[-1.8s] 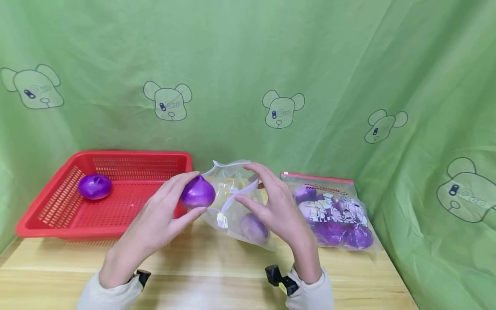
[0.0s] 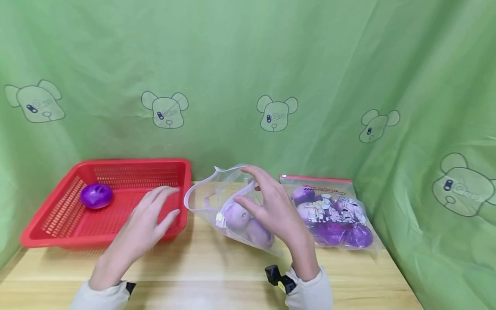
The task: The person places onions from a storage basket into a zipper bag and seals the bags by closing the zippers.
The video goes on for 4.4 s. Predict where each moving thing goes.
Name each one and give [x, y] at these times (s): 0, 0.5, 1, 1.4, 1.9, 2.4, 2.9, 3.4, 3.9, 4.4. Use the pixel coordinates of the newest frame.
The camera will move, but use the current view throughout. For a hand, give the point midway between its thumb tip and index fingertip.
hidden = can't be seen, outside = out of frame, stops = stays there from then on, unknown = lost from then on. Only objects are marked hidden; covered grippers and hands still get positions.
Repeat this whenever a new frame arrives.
purple onion: [97, 196] [97, 196] [97, 196] [97, 196] [101, 194] [114, 200] [123, 203] [142, 192] [168, 186] [180, 187]
left hand: [192, 199] [170, 200] [154, 197] [132, 195] [120, 198] [132, 197] [141, 201] [159, 190] [181, 186] [192, 189]

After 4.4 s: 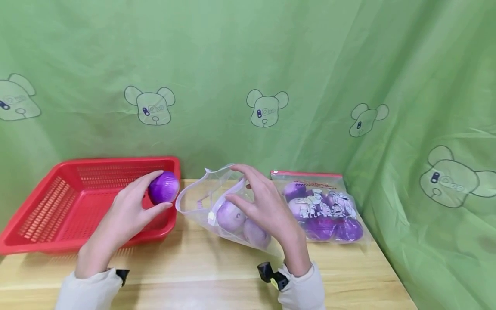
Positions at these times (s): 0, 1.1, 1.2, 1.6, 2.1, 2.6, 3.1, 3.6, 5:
purple onion: [230, 215] [225, 221] [225, 220] [227, 222] [224, 235] [227, 229] [220, 213] [238, 218] hidden
purple onion: [164, 189] [190, 199] [189, 199] [203, 206] [197, 226] [206, 227] [198, 219] [219, 219] [215, 227]
clear bag with white zipper: [226, 208] [225, 210] [225, 210] [224, 211] [214, 222] [216, 225] [212, 210] [228, 199] [230, 219]
left hand: [181, 188] [208, 199] [208, 199] [209, 198] [197, 199] [193, 184] [190, 188] [195, 191] [218, 190]
right hand: [241, 181] [235, 185] [235, 186] [236, 186] [232, 197] [242, 222] [249, 235] [276, 184] [228, 196]

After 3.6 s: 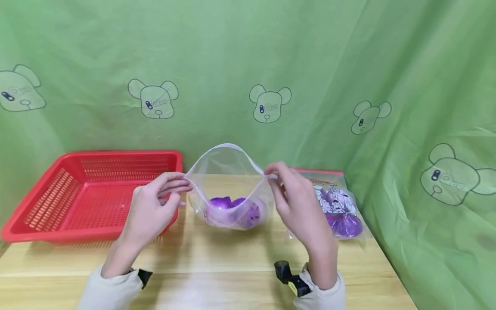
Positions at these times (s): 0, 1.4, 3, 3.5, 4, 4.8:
purple onion: [239, 211] hidden [242, 225] [229, 222] hidden hidden
purple onion: [219, 209] [212, 217] [216, 224] [208, 219] hidden hidden
clear bag with white zipper: [229, 193] [230, 212] [240, 207] [230, 197] [221, 197] [223, 198]
left hand: [197, 184] [219, 183] [210, 188] [240, 185] [261, 184] [262, 183]
right hand: [276, 178] [229, 189] [300, 185] [269, 179] [260, 189] [263, 189]

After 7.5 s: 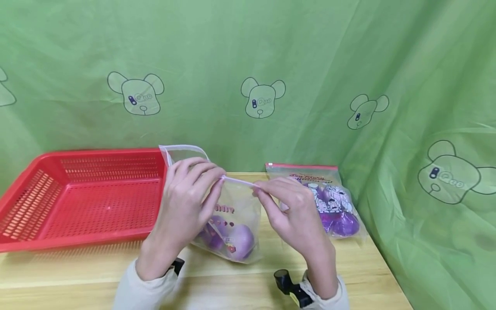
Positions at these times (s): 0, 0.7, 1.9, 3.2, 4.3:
purple onion: [216, 232] [221, 230] [222, 225] [237, 220] [242, 216]
purple onion: hidden [201, 229] [197, 222] [211, 220] [217, 213]
clear bag with white zipper: [220, 209] [223, 209] [223, 205] [237, 200] [244, 189]
left hand: [236, 177] [233, 175] [213, 167] [191, 163] [215, 163]
right hand: [266, 189] [273, 187] [284, 175] [309, 166] [306, 152]

